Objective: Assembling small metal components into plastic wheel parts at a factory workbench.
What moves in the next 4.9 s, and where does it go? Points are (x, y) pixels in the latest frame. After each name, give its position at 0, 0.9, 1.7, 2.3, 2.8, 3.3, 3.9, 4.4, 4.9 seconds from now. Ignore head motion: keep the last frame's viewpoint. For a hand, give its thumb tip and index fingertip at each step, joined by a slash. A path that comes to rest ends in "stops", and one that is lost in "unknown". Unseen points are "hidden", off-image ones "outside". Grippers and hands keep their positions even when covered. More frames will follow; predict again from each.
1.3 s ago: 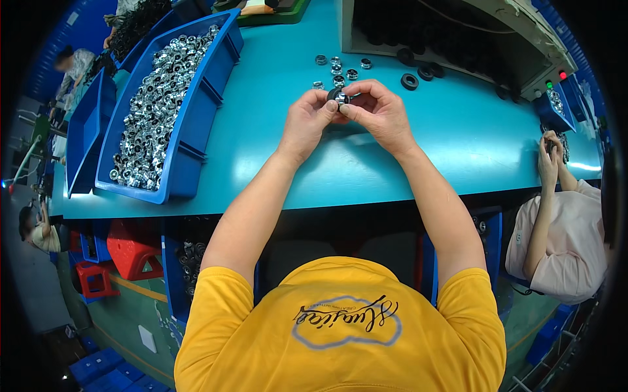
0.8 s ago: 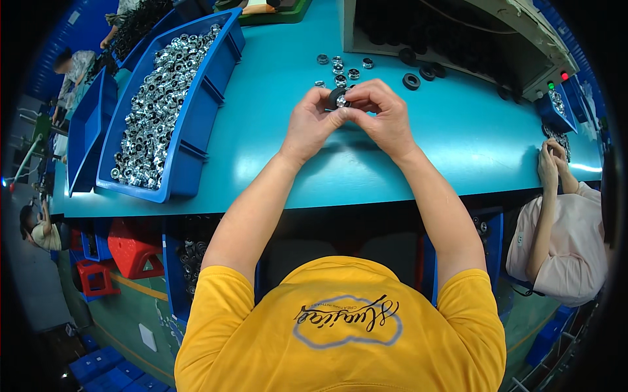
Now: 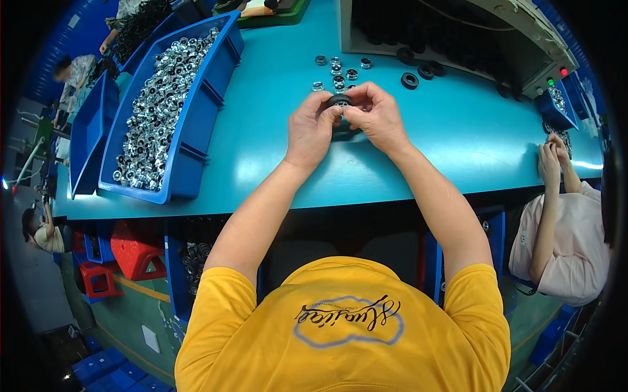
black rubber tire: (339, 102) (341, 100) (343, 102) (326, 97) (266, 101) (285, 99) (264, 106) (245, 113) (245, 113)
chrome wheel hub: (341, 105) (342, 103) (344, 103) (328, 97) (266, 102) hidden hidden (245, 113) (245, 113)
black rubber tire: (409, 80) (409, 80) (409, 80) (408, 82) (408, 84) (412, 85) (406, 78) (332, 94) (341, 94)
left hand: (337, 109)/(336, 99) (339, 105)/(339, 94) (341, 113)/(340, 90) (330, 109)/(319, 90) (270, 112)/(261, 97) (291, 111)/(280, 100) (258, 101)/(244, 97) (327, 96)/(331, 100) (338, 102)/(336, 106)
right hand: (341, 110)/(345, 99) (347, 106)/(347, 98) (349, 103)/(348, 96) (381, 78)/(381, 74) (407, 90)/(407, 79) (408, 88)/(409, 81) (399, 84)/(405, 72) (337, 111)/(341, 101) (337, 111)/(342, 105)

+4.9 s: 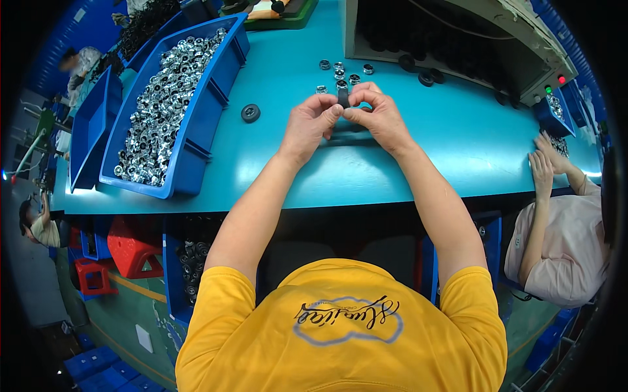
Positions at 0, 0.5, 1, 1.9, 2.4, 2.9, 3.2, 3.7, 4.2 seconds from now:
black rubber tire: (343, 98) (324, 103) (330, 103) (323, 101) (333, 103) (339, 107) stops
chrome wheel hub: (354, 95) (354, 95) (348, 98) (344, 105) (339, 109) stops
left hand: (340, 106)/(338, 109) (321, 99)/(327, 105) (320, 99)/(329, 104) (313, 96)/(322, 102) (325, 101)/(334, 103) (343, 115)/(344, 95) (340, 114)/(342, 99) (332, 112)/(337, 100) (334, 113)/(338, 95)
right hand: (338, 114)/(344, 108) (356, 98)/(357, 91) (348, 108)/(348, 94) (342, 115)/(342, 98) (343, 112)/(342, 105) (344, 110)/(347, 99) (341, 110)/(341, 102) stops

